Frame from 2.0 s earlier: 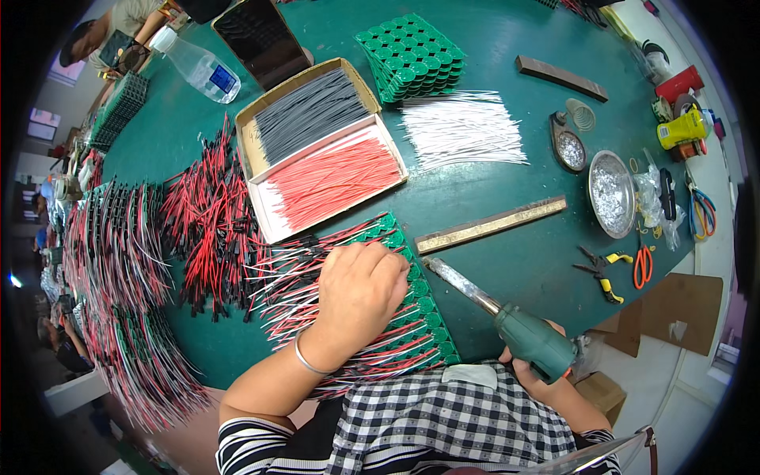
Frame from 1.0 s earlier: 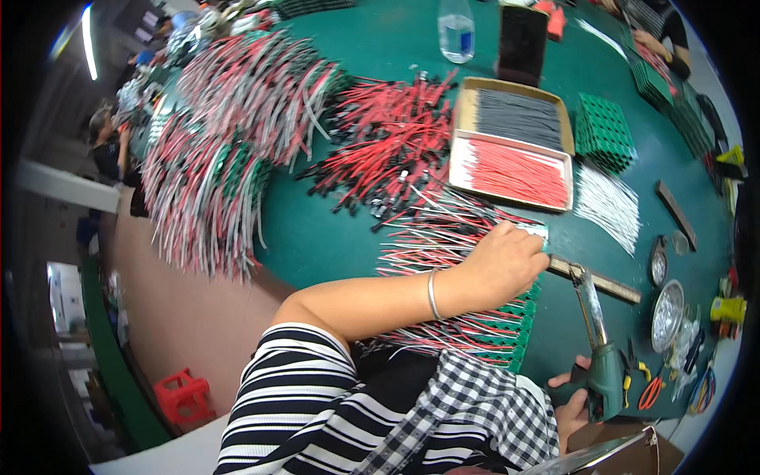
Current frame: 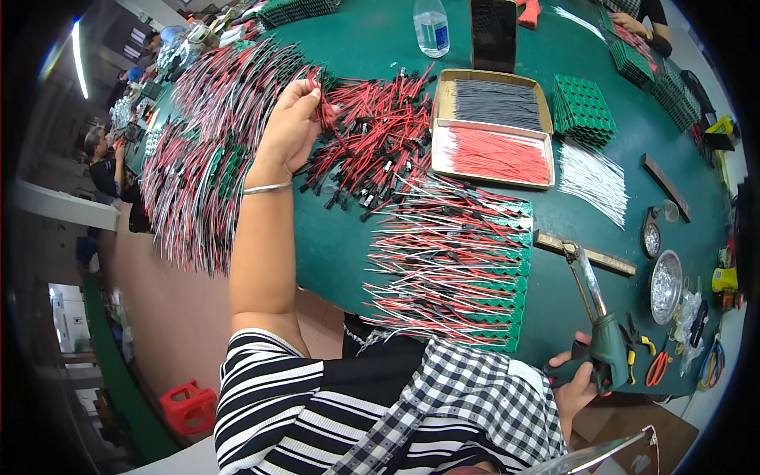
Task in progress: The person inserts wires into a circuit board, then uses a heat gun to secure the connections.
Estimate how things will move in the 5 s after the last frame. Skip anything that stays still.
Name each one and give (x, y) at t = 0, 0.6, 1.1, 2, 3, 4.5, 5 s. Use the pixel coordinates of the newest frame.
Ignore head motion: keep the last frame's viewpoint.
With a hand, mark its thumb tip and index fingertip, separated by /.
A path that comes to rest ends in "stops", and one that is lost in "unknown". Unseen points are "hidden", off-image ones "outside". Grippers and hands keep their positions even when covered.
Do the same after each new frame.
green soldering gun: (606, 332) (637, 353) (638, 349) (616, 345) (559, 359) (555, 355) (564, 361)
red and black connector wire: (321, 104) (574, 289) (552, 281) (498, 262) hidden (506, 280) (506, 282)
left hand: (322, 91)/(324, 88) (556, 284)/(571, 281) (559, 254)/(572, 248) (485, 260)/(497, 255) (493, 276)/(510, 270) (503, 274)/(508, 270) (502, 274)/(510, 271)
right hand: (589, 362)/(594, 336) (619, 378)/(628, 351) (621, 375)/(629, 349) (600, 372)/(608, 344) (550, 376)/(545, 373) (545, 379)/(540, 373) (543, 384)/(546, 372)

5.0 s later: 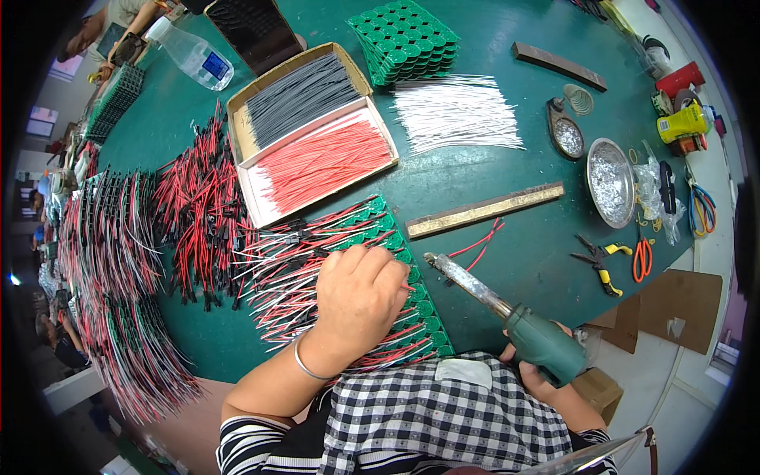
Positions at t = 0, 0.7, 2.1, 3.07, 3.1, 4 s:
left hand: (398, 280)/(401, 276) (397, 302)/(405, 293) (402, 299)/(410, 294) (400, 296)/(408, 290) stops
right hand: (509, 359)/(506, 346) (519, 363)/(516, 346) (522, 342)/(511, 348) (512, 365)/(505, 352) stops

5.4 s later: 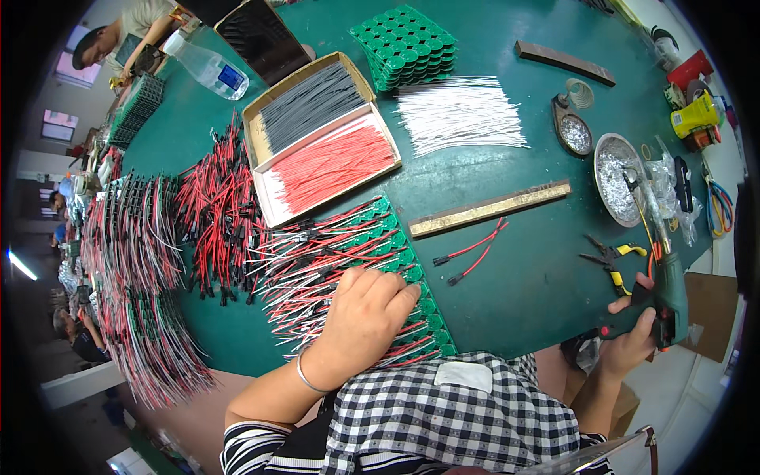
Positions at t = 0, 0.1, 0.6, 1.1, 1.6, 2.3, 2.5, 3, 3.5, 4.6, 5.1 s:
green soldering gun: (669, 275) (666, 272) (542, 309) (517, 312) (566, 299) (634, 269) (648, 278) (637, 299) (547, 337) (546, 349) (533, 355)
red and black connector wire: (473, 246) (473, 246) (473, 246) (473, 246) (473, 246) (473, 246) (473, 246) (487, 220) hidden hidden hidden
red and black connector wire: (482, 255) (482, 255) (482, 255) (482, 255) (482, 255) (482, 255) (482, 255) (496, 230) hidden hidden hidden
left hand: (401, 304)/(415, 292) (400, 303)/(412, 292) (390, 286)/(406, 273) (393, 288)/(407, 273) (398, 290)/(410, 275) (402, 282)/(419, 270) (477, 247)/(491, 228) (463, 234)/(484, 216) (403, 321)/(419, 305) (400, 316)/(414, 310) (407, 319)/(419, 310)
right hand: (653, 310)/(658, 277) (650, 312)/(655, 278) (538, 350)/(538, 308) (517, 346)/(519, 324) (562, 342)/(556, 295) (629, 313)/(627, 274) (638, 318)/(637, 284) (625, 338)/(624, 303) (538, 375)/(536, 345) (530, 384)/(529, 358) (516, 383)/(515, 358)

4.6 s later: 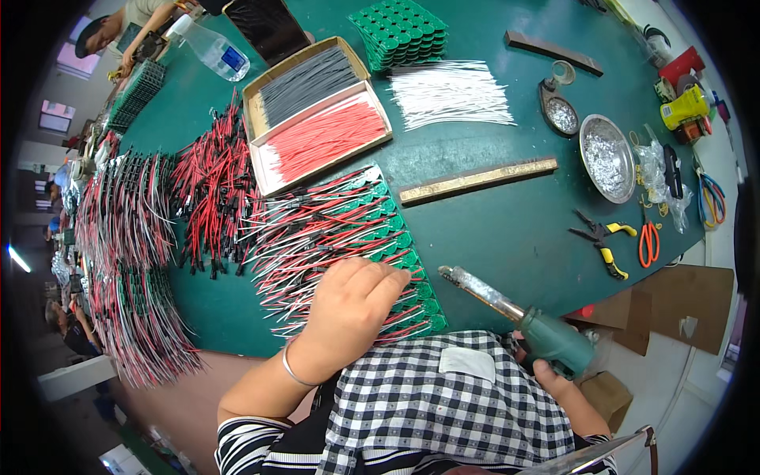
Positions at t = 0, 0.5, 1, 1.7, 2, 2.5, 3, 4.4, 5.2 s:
green soldering gun: (538, 329) (525, 331) (518, 326) (539, 313) (539, 313) (537, 308) (529, 315) (560, 293) (535, 332)
left hand: (389, 287)/(403, 278) (396, 292)/(409, 280) (393, 288)/(405, 278) (392, 287)/(404, 278) (381, 289)/(400, 271) (391, 290)/(401, 277) (396, 289)/(408, 276) (395, 288)/(407, 277) (403, 303)/(415, 291)
right hand: (522, 364)/(521, 338) (509, 359)/(506, 336) (510, 362)/(510, 336) (525, 349)/(517, 340) (526, 345)/(519, 331) (538, 349)/(531, 311) (525, 351)/(519, 333) (553, 341)/(551, 294) (531, 363)/(529, 342)

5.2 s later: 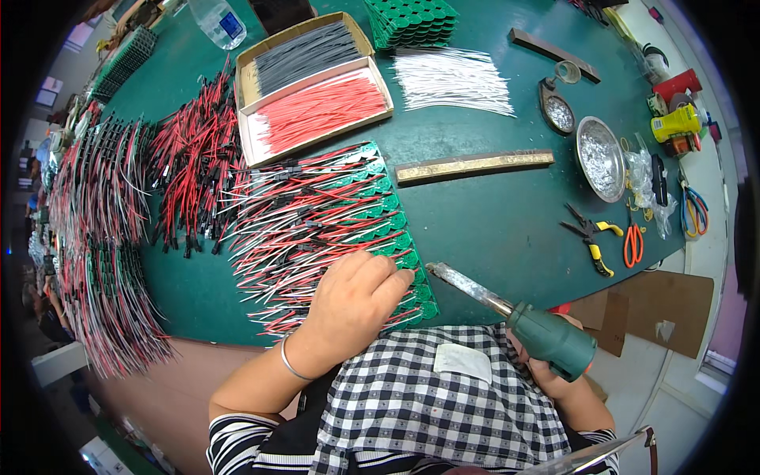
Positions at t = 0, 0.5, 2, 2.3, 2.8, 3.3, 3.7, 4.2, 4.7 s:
green soldering gun: (527, 323) (526, 320) (520, 317) (525, 317) (538, 311) (527, 311) (529, 308) (644, 239) (646, 237)
left hand: (391, 289)/(406, 276) (395, 291)/(407, 279) (395, 284)/(402, 277) (395, 284)/(402, 278) (395, 283)/(402, 276) (395, 287)/(406, 275) (397, 285)/(407, 273) (405, 286)/(415, 271) (196, 180)/(193, 183)
right hand: (523, 353)/(521, 333) (521, 354)/(520, 330) (516, 354)/(514, 331) (515, 353)/(519, 327) (526, 350)/(520, 324) (528, 353)/(529, 313) (520, 345)/(528, 314) (633, 265)/(629, 248) (631, 267)/(631, 242)

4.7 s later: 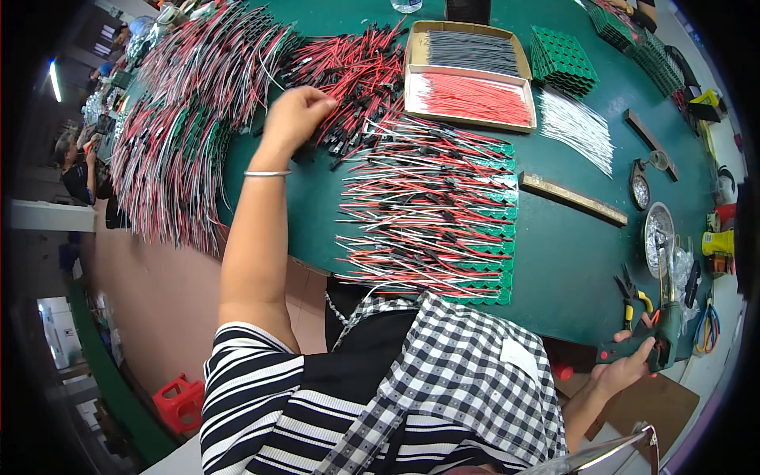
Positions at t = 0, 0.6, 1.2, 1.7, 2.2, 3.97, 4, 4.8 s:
green soldering gun: (670, 318) (661, 316) (655, 314) (643, 297) (610, 244) (630, 284) (632, 288) (584, 352)
red and black connector wire: hidden (289, 78) (293, 69) (393, 103) (531, 219) (513, 260) (515, 259) hidden
red and black connector wire: hidden (292, 80) (296, 71) (396, 106) (536, 228) (551, 267) (553, 271) hidden
left hand: (332, 101)/(325, 102) (286, 61)/(286, 58) (299, 50)/(293, 61) (388, 72)/(385, 77) (544, 210)/(531, 210) (530, 267)/(538, 258) (539, 268)/(547, 260) (466, 276)/(486, 271)
right hand: (651, 338)/(657, 319) (643, 337)/(647, 316) (638, 335)/(642, 315) (634, 320)/(623, 286) (612, 284)/(584, 231) (624, 319)/(611, 283) (624, 323)/(611, 286) (572, 384)/(554, 340)

